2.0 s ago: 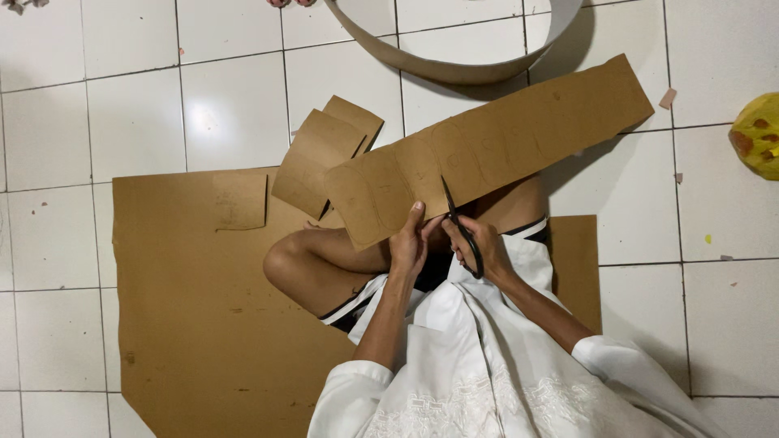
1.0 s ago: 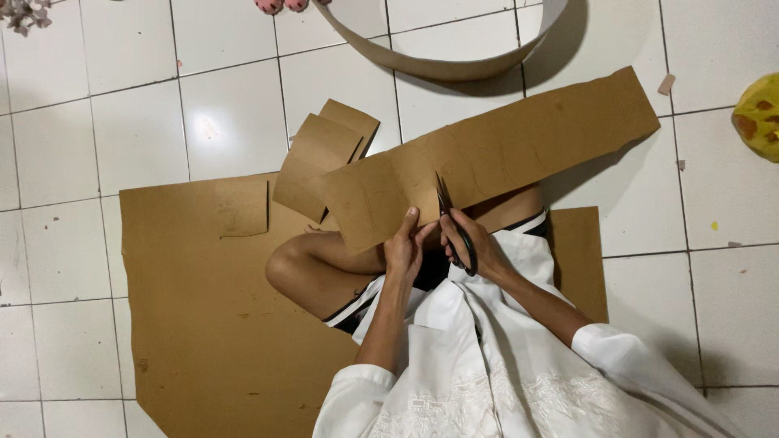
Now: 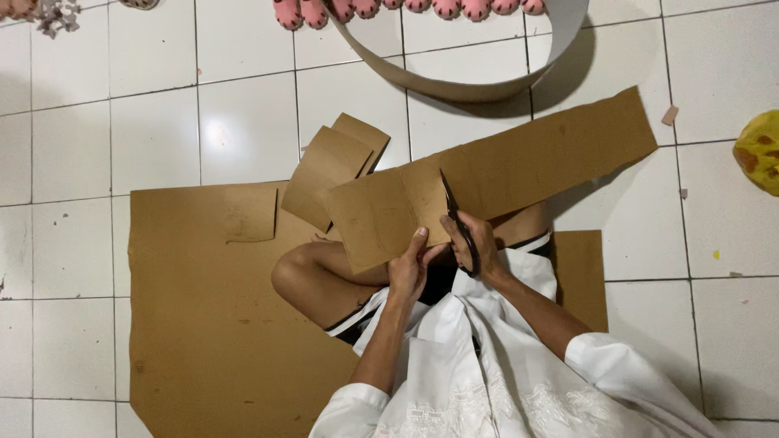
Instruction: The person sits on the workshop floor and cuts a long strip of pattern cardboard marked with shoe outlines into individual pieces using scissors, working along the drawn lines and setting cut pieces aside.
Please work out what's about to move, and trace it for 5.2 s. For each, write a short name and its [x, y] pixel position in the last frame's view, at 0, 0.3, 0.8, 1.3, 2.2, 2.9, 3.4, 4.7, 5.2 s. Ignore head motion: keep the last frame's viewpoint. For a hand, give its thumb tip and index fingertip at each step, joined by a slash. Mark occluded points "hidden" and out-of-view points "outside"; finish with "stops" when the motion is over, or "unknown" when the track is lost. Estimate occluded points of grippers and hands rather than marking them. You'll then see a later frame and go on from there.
black scissors: [456, 220] [448, 207] [481, 213] [546, 210] [519, 197] [475, 239] [472, 236] [464, 222] [468, 215]
shorter brown cardboard strip: [499, 173] [494, 171] [527, 151] [474, 181] [483, 173] [457, 172] [463, 172] [460, 182] [462, 186]
rectangular cardboard piece with outlines: hidden [383, 219] [327, 175] [318, 175] stops
left hand: [422, 231]/[424, 225] [417, 233]/[420, 223] [367, 193]/[380, 187] [394, 210]/[397, 204] [471, 196]/[479, 196] [438, 206]/[434, 199] [440, 205]/[438, 200] [437, 218]/[441, 222] [439, 221]/[443, 217]
right hand: [443, 218]/[450, 237] [437, 200]/[443, 220] [482, 217]/[471, 220] [521, 212]/[539, 198] [503, 204]/[530, 176] [467, 236]/[459, 242] [459, 235]/[475, 262] [455, 216]/[453, 237] [459, 207]/[461, 233]

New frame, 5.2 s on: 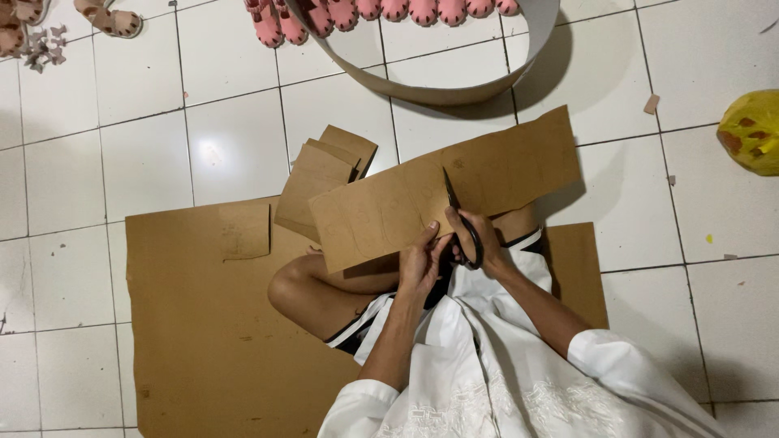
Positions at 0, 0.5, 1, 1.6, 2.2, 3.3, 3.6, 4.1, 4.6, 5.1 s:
black scissors: [459, 217] [459, 210] [459, 203] [574, 207] [542, 212] [409, 171] [459, 153] stops
shorter brown cardboard strip: [450, 189] [452, 194] [514, 170] [506, 179] [321, 168] [257, 168] [284, 158] [318, 159] [317, 157] [305, 155]
rectangular cardboard piece: [352, 145] [352, 145] [352, 145] [352, 145] [352, 145] [352, 145] [352, 145] [352, 145] [352, 145] [284, 143]
rectangular cardboard piece with outlines: [310, 183] [310, 183] [310, 183] [310, 183] [310, 183] [310, 183] [318, 188] [239, 190] [341, 208] [342, 193]
oblong cardboard piece with outlines: hidden hidden [381, 213] [314, 182] [314, 182] [386, 192] [425, 199] [436, 200] [429, 199] [421, 196]
left hand: [432, 225]/[435, 221] [431, 229]/[434, 225] [431, 231]/[434, 224] [436, 207]/[427, 200] [315, 200]/[307, 197] [345, 193]/[328, 184] [315, 201]/[277, 187] [204, 210]/[213, 207] [339, 187]/[323, 181] [333, 186]/[314, 169]
right hand: [450, 209]/[453, 235] [450, 207]/[457, 231] [445, 199]/[459, 223] [553, 202]/[557, 211] [521, 207]/[534, 216] [384, 171]/[398, 163] [438, 161]/[445, 151] [444, 159]/[444, 149] [448, 163]/[449, 152] [441, 156]/[444, 159]

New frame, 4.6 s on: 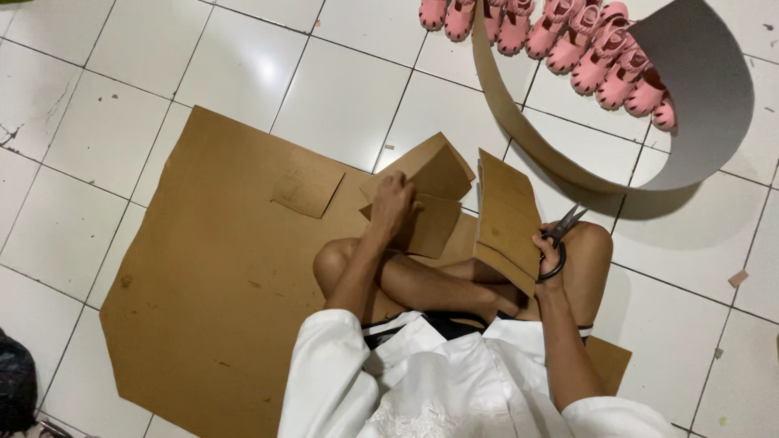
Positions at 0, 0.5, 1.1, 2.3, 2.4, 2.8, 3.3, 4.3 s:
black scissors: [556, 236] [554, 238] [488, 212] [554, 247] [556, 247] [559, 220] [469, 203] outside
shorter brown cardboard strip: [508, 217] [508, 214] [429, 172] [429, 172] [429, 172] [429, 172] [429, 172] hidden
long curled cardboard strip: [596, 185] [596, 185] [596, 185] [596, 185] [596, 185] [596, 185] [596, 185] outside
small square cardboard piece: [308, 187] [308, 187] hidden [312, 183] [313, 183] [422, 171] [449, 197] [469, 188]
rectangular cardboard piece: [426, 170] [426, 158] [336, 107] [495, 193] [496, 191] [497, 146] hidden hidden
rectangular cardboard piece: [458, 168] [404, 136] [315, 82] [470, 187] [469, 186] [483, 134] hidden hidden
rectangular cardboard piece with outlines: [416, 223] [423, 209] [351, 147] [514, 224] [513, 223] [520, 187] [444, 157] [444, 157]
oblong cardboard piece with outlines: [503, 262] [501, 257] [432, 238] [432, 238] [432, 238] [432, 238] [432, 238] hidden
left hand: [425, 203]/[413, 189] [418, 197]/[407, 171] [314, 160]/[310, 152] [308, 196]/[262, 167] [304, 194]/[276, 179] [403, 182]/[393, 181] [422, 193]/[401, 183] [554, 239]/[543, 219]
right hand: [536, 238]/[541, 228] [535, 228]/[535, 232] [472, 203]/[482, 191] [534, 247]/[531, 239] [538, 248]/[533, 241] [537, 221]/[541, 208] [457, 210]/[467, 194] outside

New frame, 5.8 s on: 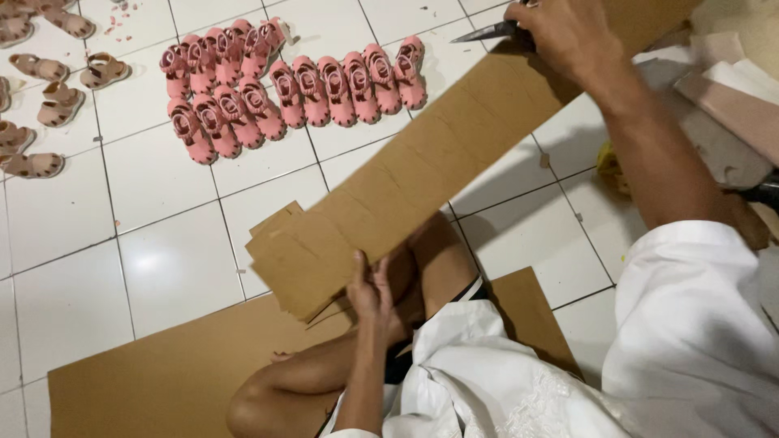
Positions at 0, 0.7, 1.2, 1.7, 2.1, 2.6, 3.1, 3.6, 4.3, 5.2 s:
black scissors: [511, 29] [455, 280] [446, 303] [446, 312] [423, 303] [422, 302] [420, 298] [415, 298] [397, 281] [438, 265]
long curled cardboard strip: [481, 122] [462, 173] [456, 196] [461, 195] [464, 184] [461, 187] [462, 189] [454, 201] [446, 195] [483, 163]
left hand: [355, 254]/[358, 242] [405, 267]/[411, 261] [362, 311]/[360, 301] [379, 282]/[375, 272] [370, 282]/[373, 272] [372, 283]/[374, 274] [375, 286]/[373, 275] [373, 291]/[369, 282] [368, 297]/[365, 287] [294, 296]/[289, 284]
right hand: [538, 29]/[520, 12] [446, 290]/[448, 283] [436, 313]/[442, 304] [440, 320]/[446, 336] [414, 307]/[410, 303] [410, 305]/[409, 304] [406, 301]/[417, 318] [407, 299]/[409, 309] [387, 283]/[400, 300] [434, 261]/[425, 271]

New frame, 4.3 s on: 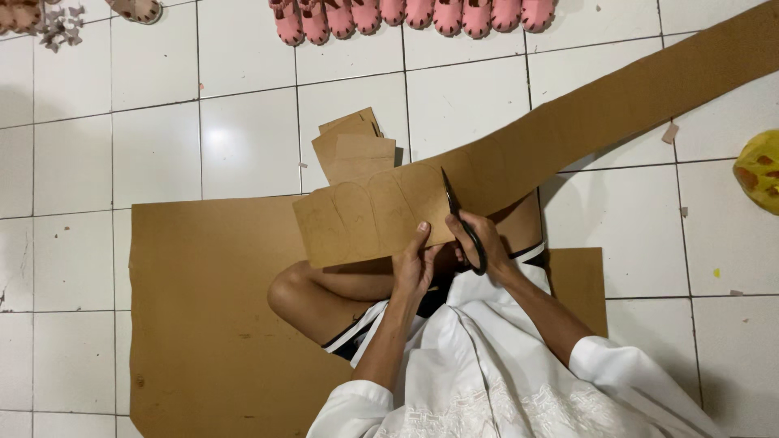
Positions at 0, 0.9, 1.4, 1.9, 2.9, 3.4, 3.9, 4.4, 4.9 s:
black scissors: [458, 218] [505, 216] [540, 213] [509, 218] [467, 259] [465, 253] [467, 250] [459, 261] [454, 238]
long curled cardboard strip: [545, 140] [607, 113] [624, 116] [562, 146] [526, 164] [526, 165] [522, 167] [509, 180] [523, 186]
oblong cardboard piece with outlines: hidden [291, 157] [339, 178] stops
left hand: [423, 225]/[422, 214] [350, 202]/[348, 190] [448, 208]/[442, 198] [380, 270]/[407, 237] [413, 224]/[418, 212] [414, 225]/[418, 212] [418, 229]/[418, 216] [404, 232]/[407, 225] [413, 242]/[416, 231]
right hand: [448, 217]/[455, 238] [504, 209]/[489, 217] [526, 211]/[522, 218] [494, 227]/[515, 193] [460, 258]/[451, 254] [455, 251]/[451, 250] [453, 249]/[457, 271] [461, 257]/[443, 270] [443, 237]/[451, 256]

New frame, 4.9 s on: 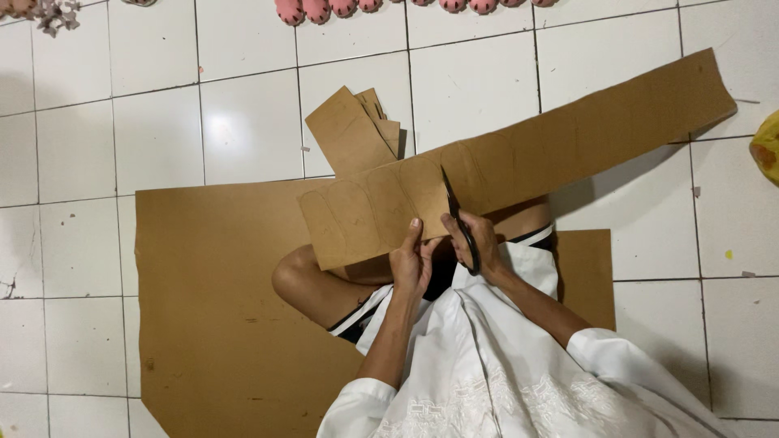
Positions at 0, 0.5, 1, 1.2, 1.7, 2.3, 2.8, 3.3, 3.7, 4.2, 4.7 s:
black scissors: [456, 217] [465, 196] [516, 215] [535, 214] [518, 205] [514, 209] [466, 229] [464, 233] [464, 229] [459, 221] [455, 216]
long curled cardboard strip: [526, 159] [585, 143] [585, 143] [572, 149] [500, 160] [489, 154] [452, 157] [451, 163] [448, 175] [455, 180] [448, 178]
oblong cardboard piece with outlines: hidden [372, 211] [360, 138] [366, 131] stops
left hand: [414, 221]/[418, 211] [412, 228]/[411, 214] [347, 167]/[327, 163] [439, 193]/[426, 192] [416, 223]/[415, 213] [447, 192]/[448, 182] [413, 198]/[416, 187] [413, 207]/[415, 196] [417, 213]/[424, 206] [414, 219]/[422, 212] [413, 219]/[418, 211]
right hand: [445, 216]/[453, 235] [458, 191]/[458, 215] [513, 208]/[498, 217] [517, 219]/[520, 217] [500, 213]/[522, 178] [496, 215]/[516, 198] [457, 230]/[452, 227] [450, 233]/[459, 255] [449, 228]/[458, 252] [447, 217]/[448, 230] [443, 215]/[451, 233]

